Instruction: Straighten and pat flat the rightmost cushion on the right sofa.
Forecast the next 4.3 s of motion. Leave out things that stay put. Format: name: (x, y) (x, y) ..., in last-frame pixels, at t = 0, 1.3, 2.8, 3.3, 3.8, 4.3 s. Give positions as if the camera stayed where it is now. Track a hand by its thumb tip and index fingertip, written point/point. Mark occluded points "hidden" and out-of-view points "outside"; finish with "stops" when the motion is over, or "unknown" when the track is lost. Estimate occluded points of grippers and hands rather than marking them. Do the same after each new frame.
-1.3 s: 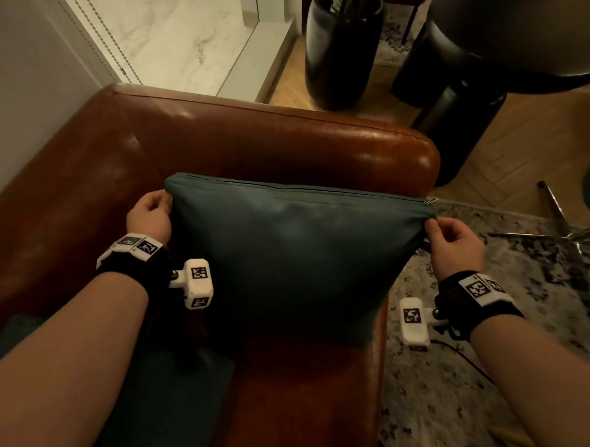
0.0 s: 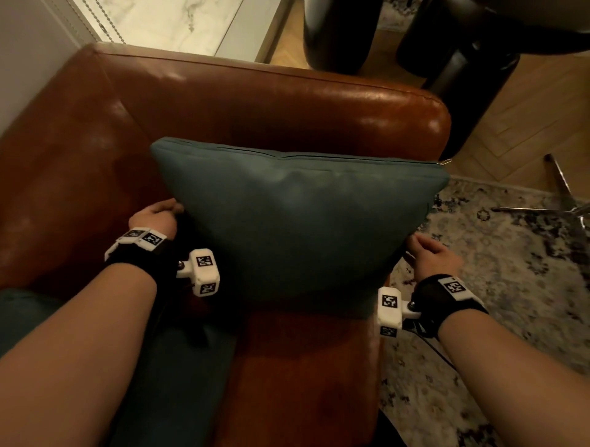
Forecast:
left hand: (176, 217)/(182, 201) (191, 248)/(187, 239) (161, 221)/(160, 216) (298, 191)/(303, 161) (174, 150)/(163, 146) (167, 149)/(157, 156)
right hand: (408, 237)/(409, 231) (377, 282)/(374, 269) (407, 252)/(405, 249) (327, 177)/(326, 151) (407, 161)/(408, 167) (424, 165)/(424, 171)

